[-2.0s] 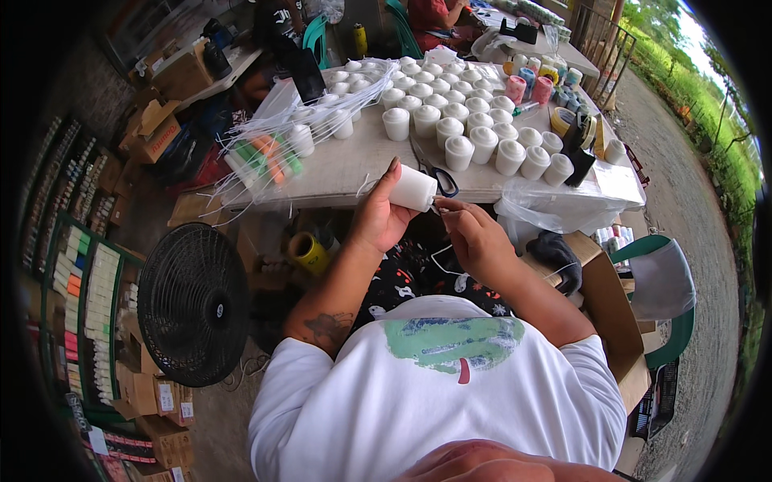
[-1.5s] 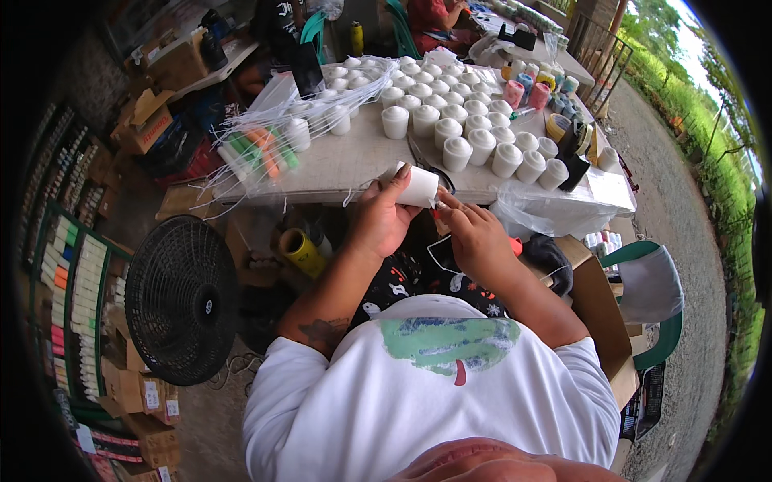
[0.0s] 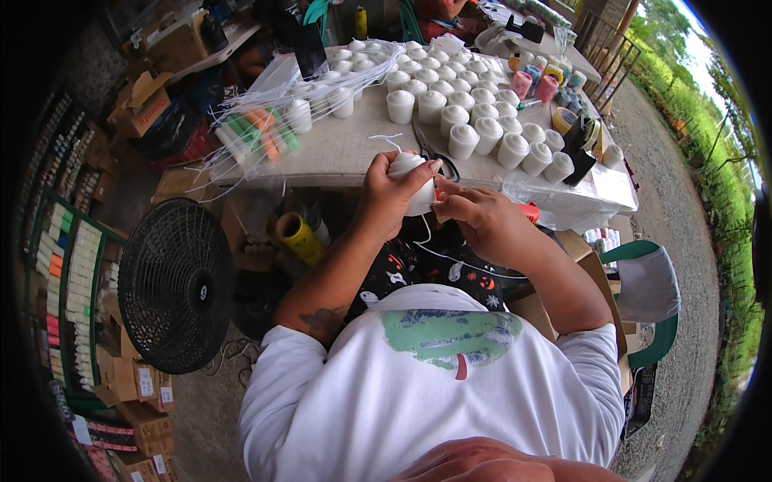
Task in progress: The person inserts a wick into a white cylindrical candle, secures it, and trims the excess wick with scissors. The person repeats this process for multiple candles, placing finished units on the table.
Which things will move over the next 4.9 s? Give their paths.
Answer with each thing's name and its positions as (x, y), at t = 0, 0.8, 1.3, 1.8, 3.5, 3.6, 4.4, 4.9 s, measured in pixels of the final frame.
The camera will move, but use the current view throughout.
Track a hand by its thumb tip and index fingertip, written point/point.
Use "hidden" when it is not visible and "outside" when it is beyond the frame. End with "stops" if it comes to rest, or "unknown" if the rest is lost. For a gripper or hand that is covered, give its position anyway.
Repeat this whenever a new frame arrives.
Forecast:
white cylindrical candle: (413, 184) (413, 187) (413, 184) (415, 189) (343, 138) stops
long white wick: (437, 253) (433, 254) (433, 255) (438, 257) (433, 260) (432, 258) (401, 240) (411, 238)
red utility knife: (521, 211) (517, 209) (520, 205) (520, 216) (598, 184) stops
left hand: (431, 163)/(414, 157) (431, 164)/(415, 161) (434, 165)/(414, 160) (434, 169)/(414, 163) (367, 197)/(353, 174) (370, 206)/(364, 183) outside/(299, 471) (278, 170)/(272, 145)
right hand: (463, 224)/(442, 214) (467, 233)/(435, 227) (467, 229)/(436, 218) (457, 241)/(435, 236) (557, 242)/(558, 246) (558, 237)/(559, 240) (491, 216)/(484, 218) (522, 241)/(516, 240)

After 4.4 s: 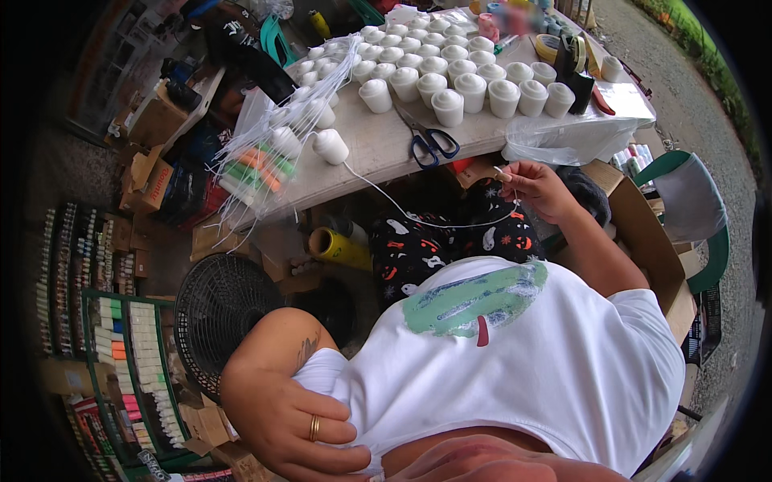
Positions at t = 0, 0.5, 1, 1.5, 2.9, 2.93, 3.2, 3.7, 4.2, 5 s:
white cylindrical candle: (330, 147) (330, 147) (330, 147) (330, 147) (315, 135) (315, 136) (315, 137) (329, 137) (333, 135) (452, 175)
long white wick: (425, 223) (435, 217) (428, 213) (431, 212) (455, 212) (456, 214) (448, 209) (440, 241) (435, 229) (481, 241)
left hand: outside/(339, 469) (293, 189)/(279, 169) (240, 127)/(248, 121) (285, 117)/(275, 104) (284, 121)/(315, 115) (284, 122)/(314, 116) (306, 117)/(305, 117) (349, 131)/(313, 127) (352, 133)/(316, 130) (474, 195)/(448, 138)
right hand: (507, 175)/(502, 178) (547, 192)/(542, 192) (538, 186)/(533, 186) (535, 170)/(527, 169) (580, 176)/(572, 168) (578, 176)/(570, 168) (566, 182)/(559, 173) (565, 181)/(560, 178) (541, 205)/(532, 199) (475, 166)/(466, 140)

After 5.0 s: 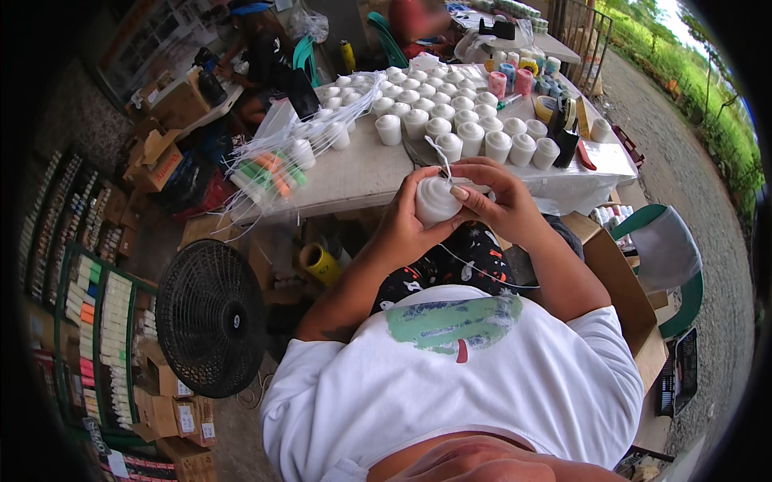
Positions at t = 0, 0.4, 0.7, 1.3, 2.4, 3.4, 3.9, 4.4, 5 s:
white cylindrical candle: (437, 200) (435, 209) (394, 200) (356, 198) (280, 245) (414, 244) (376, 194) (385, 196) (390, 200)
long white wick: (456, 255) (446, 266) (503, 263) (575, 258) (461, 193) (454, 234) (443, 222) (433, 240) (433, 238)
left hand: (454, 220)/(437, 169) (447, 232)/(440, 185) (406, 221)/(399, 179) (353, 200)/(362, 174) (265, 251)/(287, 210) (408, 264)/(436, 202) (336, 186)/(381, 177) (341, 190)/(389, 178) (352, 193)/(393, 179)
right hand: (456, 191)/(451, 171) (565, 53)/(543, 51) unknown

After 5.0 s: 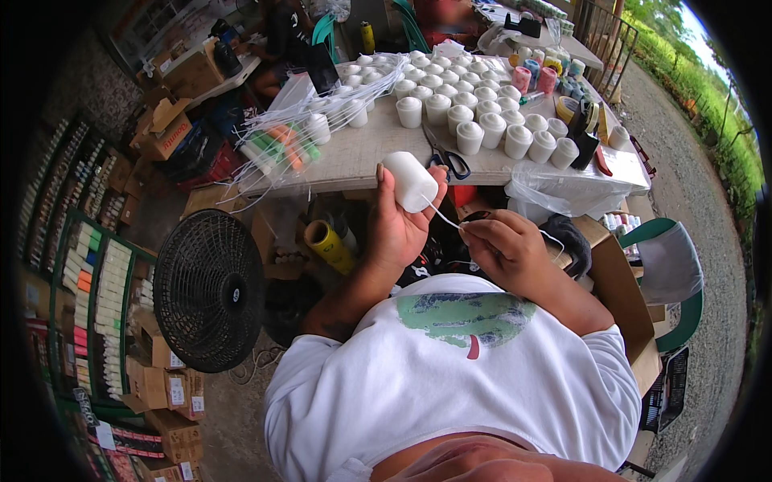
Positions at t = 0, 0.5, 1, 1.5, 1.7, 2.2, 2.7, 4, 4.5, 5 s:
white cylindrical candle: (409, 182) (420, 191) (425, 195) (421, 195) (422, 195) (418, 186) (402, 184) (412, 187) (418, 191) (427, 196)
long white wick: (454, 224) (453, 215) (453, 216) (457, 215) (455, 215) (451, 215) (426, 223) (442, 211) (445, 213) (455, 214)
left hand: (373, 170)/(415, 161) (396, 184)/(427, 165) (420, 199)/(428, 171) (417, 198)/(419, 167) (416, 197)/(424, 168) (377, 173)/(428, 165) (355, 171)/(413, 167) (396, 182)/(411, 165) (405, 186)/(423, 169) (417, 195)/(429, 173)
right hand: (465, 239)/(466, 229) (461, 228)/(465, 218) (459, 229)/(463, 218) (466, 226)/(467, 215) (463, 227)/(465, 216) (462, 232)/(463, 219) (444, 245)/(442, 226) (450, 226)/(453, 217) stops

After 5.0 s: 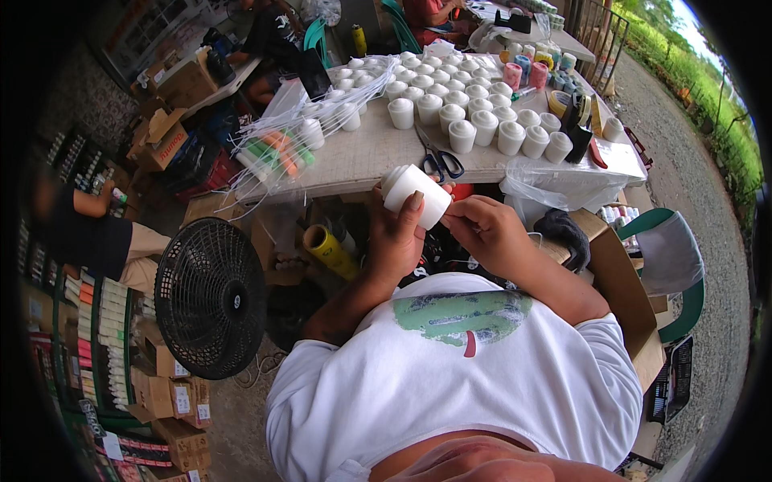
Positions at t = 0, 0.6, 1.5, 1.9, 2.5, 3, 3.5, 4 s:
white cylindrical candle: (416, 196) (401, 193) (376, 188) (376, 190) (364, 146) stops
long white wick: (448, 213) (444, 213) (476, 210) (481, 208) (476, 199) (460, 236) (460, 220) (466, 226)
right hand: (445, 225)/(448, 215) (450, 225)/(450, 212) (490, 220)/(484, 214) (494, 222)/(490, 212) (491, 212)/(487, 199) (490, 243)/(477, 235) (489, 227)/(488, 224) (490, 234)/(483, 227)

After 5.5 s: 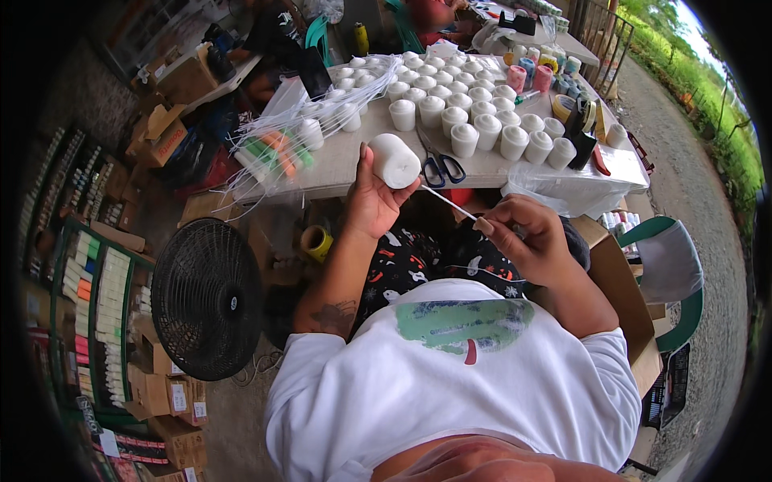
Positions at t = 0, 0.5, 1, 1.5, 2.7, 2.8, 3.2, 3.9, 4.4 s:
white cylindrical candle: (393, 161) (387, 173) (388, 173) (381, 175) (388, 179) (387, 179) (387, 179) (360, 144) (359, 152)
long white wick: (463, 211) (442, 220) (441, 217) (449, 219) (448, 227) (448, 227) (451, 225) (463, 204) (466, 235)
left hand: (360, 149)/(390, 145) (338, 162)/(397, 157) (336, 162)/(389, 153) (329, 165)/(387, 155) (328, 173)/(393, 158) (327, 173)/(390, 155) (333, 175)/(382, 153) (374, 151)/(349, 131) (432, 212)/(435, 230)
right hand: (484, 230)/(486, 226) (470, 240)/(471, 235) (462, 240)/(467, 236) (472, 241)/(475, 237) (477, 252)/(477, 247) (477, 252)/(478, 246) (478, 252)/(482, 247) (484, 228)/(485, 221) (493, 256)/(490, 249)

